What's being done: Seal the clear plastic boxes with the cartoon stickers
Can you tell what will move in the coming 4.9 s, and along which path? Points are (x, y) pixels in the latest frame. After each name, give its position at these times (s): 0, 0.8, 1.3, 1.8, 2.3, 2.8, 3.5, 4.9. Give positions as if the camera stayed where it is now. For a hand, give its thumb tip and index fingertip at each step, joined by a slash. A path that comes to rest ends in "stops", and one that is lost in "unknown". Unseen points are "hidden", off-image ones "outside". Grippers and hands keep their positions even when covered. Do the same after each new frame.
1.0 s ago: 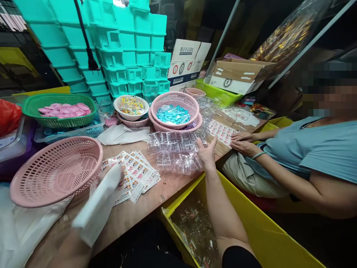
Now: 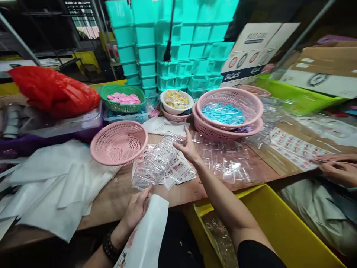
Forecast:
cartoon sticker sheet: (146, 237) (117, 235) (140, 194) (139, 194) (139, 194) (140, 193) (146, 190) (135, 224)
left hand: (149, 188)/(156, 199) (159, 194)/(167, 208) (148, 160)/(153, 160) (149, 162)/(153, 155) (151, 163)/(154, 152) (153, 163)/(156, 152) (139, 169)/(135, 153) (135, 194)/(129, 203)
right hand: (172, 143)/(183, 128) (165, 135)/(168, 136) (157, 149)/(164, 153) (157, 150)/(163, 153) (160, 150)/(163, 152) (161, 152)/(168, 146) (149, 187)/(154, 180) (195, 182)/(195, 168)

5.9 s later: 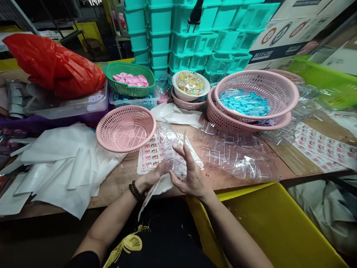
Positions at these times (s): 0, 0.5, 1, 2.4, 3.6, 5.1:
cartoon sticker sheet: (148, 208) (136, 211) (149, 191) (153, 188) (164, 185) (166, 193)
row of clear plastic boxes: (172, 151) (167, 157) stops
right hand: (171, 171)/(187, 145) (173, 169)/(172, 152) (165, 148)/(169, 149) (170, 149)/(175, 145) (172, 186)/(171, 168) (166, 158)/(176, 159)

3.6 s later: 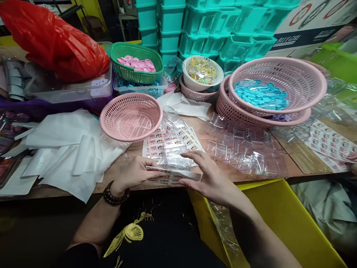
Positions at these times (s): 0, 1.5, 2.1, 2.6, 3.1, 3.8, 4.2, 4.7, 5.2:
cartoon sticker sheet: (172, 176) (172, 183) (172, 182) (172, 183) (171, 186) (170, 197) (168, 208) (182, 202) (197, 183)
left hand: (165, 174)/(161, 174) (158, 180)/(165, 180) (161, 178)/(168, 179) (164, 177)/(166, 180) (168, 178)/(166, 167) (169, 186)/(167, 189) (167, 193)/(166, 195) (169, 193)/(171, 197) (183, 174)/(187, 176)
right hand: (180, 177)/(179, 160) (173, 149)/(184, 151) (175, 148)/(182, 151) (180, 150)/(185, 146) (177, 183)/(180, 183) (181, 187)/(181, 188) (191, 198)/(182, 206) (189, 170)/(205, 151) (188, 165)/(197, 147)

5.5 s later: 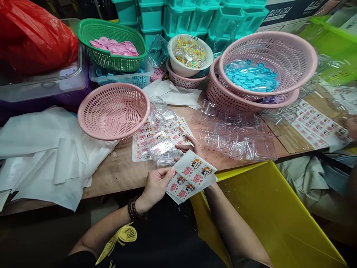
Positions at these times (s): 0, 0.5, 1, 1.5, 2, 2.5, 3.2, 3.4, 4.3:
cartoon sticker sheet: (189, 177) (176, 211) (170, 199) (171, 202) (172, 202) (174, 199) (172, 196) (162, 193) (159, 204)
left hand: (176, 169)/(180, 170) (159, 190)/(165, 191) (155, 193)/(160, 193) (156, 195)/(161, 195) (156, 196)/(161, 195) (160, 193)/(163, 193) (157, 190)/(161, 191) (157, 190)/(156, 169) (159, 184)/(163, 186)
right hand: (175, 157)/(182, 134) (189, 154)/(191, 156) (169, 164)/(173, 167) (166, 164)/(171, 167) (165, 163)/(170, 167) (166, 162)/(170, 166) (173, 176)/(178, 167) (169, 188)/(169, 191) (173, 191)/(164, 197)

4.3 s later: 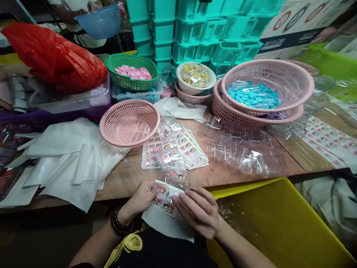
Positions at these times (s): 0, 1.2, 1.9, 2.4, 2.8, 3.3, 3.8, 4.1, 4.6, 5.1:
cartoon sticker sheet: (167, 208) hidden (181, 193) (184, 192) (182, 192) (181, 190) (178, 188) stops
row of clear plastic boxes: (171, 155) (168, 153) (169, 161) (166, 153) (166, 153) (166, 153) (166, 153) (166, 153) (166, 153) (162, 151)
left hand: (167, 189)/(170, 193) (169, 182)/(172, 164) (173, 192)/(175, 188) (171, 191)/(174, 190) (170, 190)/(174, 191) (168, 190)/(173, 190) (165, 186)/(168, 184) stops
right hand: (180, 196)/(173, 201) (171, 154)/(174, 133) (168, 153)/(170, 129) (184, 149)/(183, 152) (175, 154)/(181, 159) (171, 159)/(179, 162) (173, 155)/(179, 160) (177, 154)/(179, 159) (174, 154)/(172, 156) (174, 156)/(171, 160)

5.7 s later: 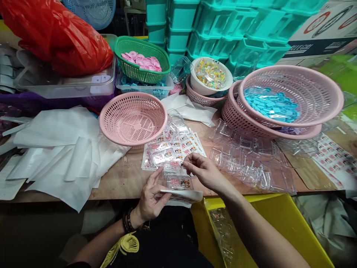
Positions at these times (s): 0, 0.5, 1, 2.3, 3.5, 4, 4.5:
cartoon sticker sheet: (181, 197) (181, 199) (181, 200) (177, 200) (164, 196) (171, 192) (177, 189)
row of clear plastic boxes: (170, 159) (170, 159) (170, 159) (169, 158) (199, 158) stops
left hand: (168, 194)/(171, 193) (168, 195)/(171, 193) (168, 196)/(171, 194) (171, 194)/(174, 196) (153, 175)/(154, 158) unknown
right hand: (181, 161)/(186, 166) (172, 166)/(181, 169) (172, 166)/(181, 169) (187, 187)/(182, 162) (210, 196)/(206, 182) unknown

